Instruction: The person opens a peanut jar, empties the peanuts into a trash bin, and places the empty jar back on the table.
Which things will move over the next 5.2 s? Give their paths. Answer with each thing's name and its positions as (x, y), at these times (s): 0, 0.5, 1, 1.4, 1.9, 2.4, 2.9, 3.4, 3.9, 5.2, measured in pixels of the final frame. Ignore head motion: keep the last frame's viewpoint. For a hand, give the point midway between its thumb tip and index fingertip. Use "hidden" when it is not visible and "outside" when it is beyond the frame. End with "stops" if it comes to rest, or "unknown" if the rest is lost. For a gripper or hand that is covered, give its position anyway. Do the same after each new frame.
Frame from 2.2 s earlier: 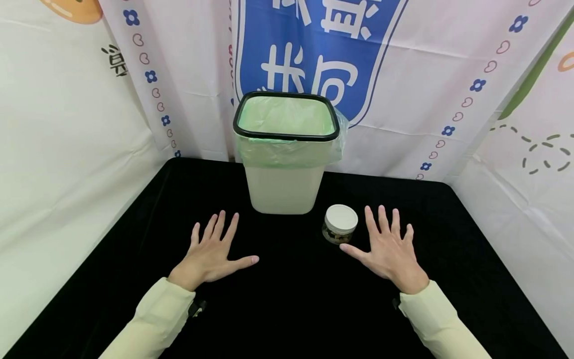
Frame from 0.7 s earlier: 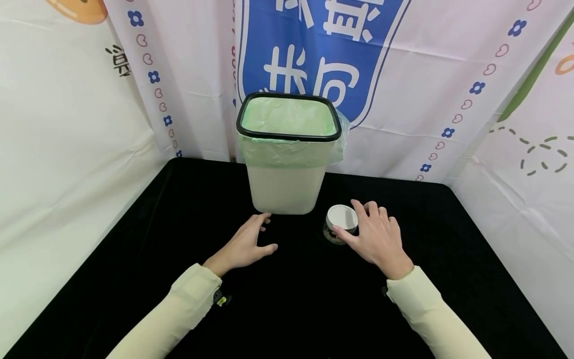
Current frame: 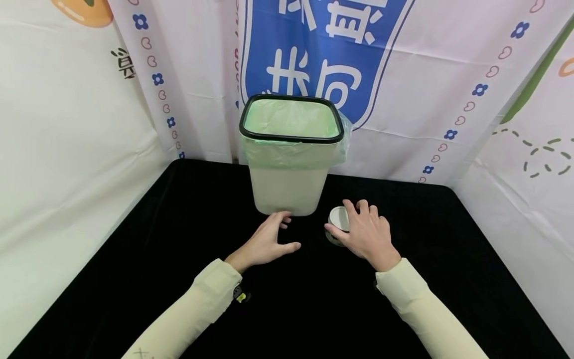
clear peanut jar: (341, 231) (341, 231) (341, 231) (340, 231) (335, 229) (327, 225) (321, 222) (318, 220) (315, 222) (309, 224)
white round jar lid: (343, 218) (343, 218) (343, 218) (344, 218) (339, 214) (333, 210) (326, 208) (323, 206) (319, 209) (311, 214)
left hand: (287, 227) (300, 227) (307, 227) (312, 227) (318, 226) (321, 224) (321, 218) (318, 215) (315, 218) (311, 218)
right hand: (327, 212) (325, 211) (325, 214) (326, 214) (322, 211) (316, 209) (308, 205) (306, 205) (303, 209) (291, 215)

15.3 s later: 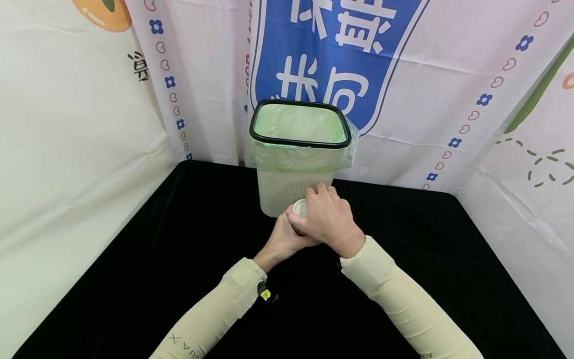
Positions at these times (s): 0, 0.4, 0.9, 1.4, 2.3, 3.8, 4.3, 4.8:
right hand: (296, 208) (294, 208) (293, 210) (292, 211) (283, 207) (296, 211) (296, 214) (293, 208)

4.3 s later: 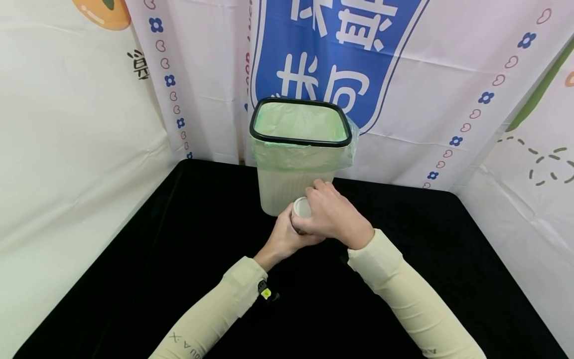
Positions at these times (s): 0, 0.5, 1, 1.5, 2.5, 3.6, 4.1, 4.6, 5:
white round jar lid: (309, 208) (309, 209) (310, 209) (309, 209) (309, 208) (310, 204) (316, 201) (324, 201) (336, 200)
right hand: (297, 213) (294, 207) (295, 205) (292, 207) (292, 209) (290, 205) (295, 201) (303, 200) (316, 200)

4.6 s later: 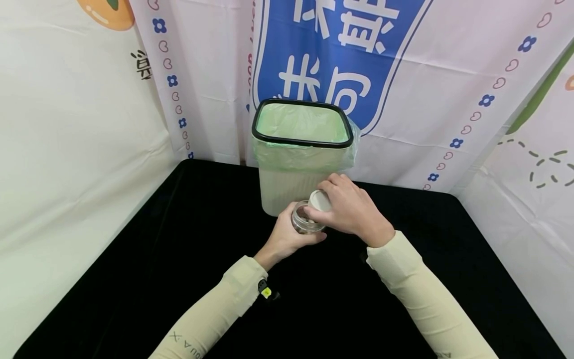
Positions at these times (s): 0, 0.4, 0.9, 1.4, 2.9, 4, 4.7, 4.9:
white round jar lid: (326, 201) (338, 201) (351, 204) (351, 211) (345, 220) (341, 225) stops
right hand: (305, 201) (317, 200) (331, 203) (333, 209) (327, 219) (323, 225) stops

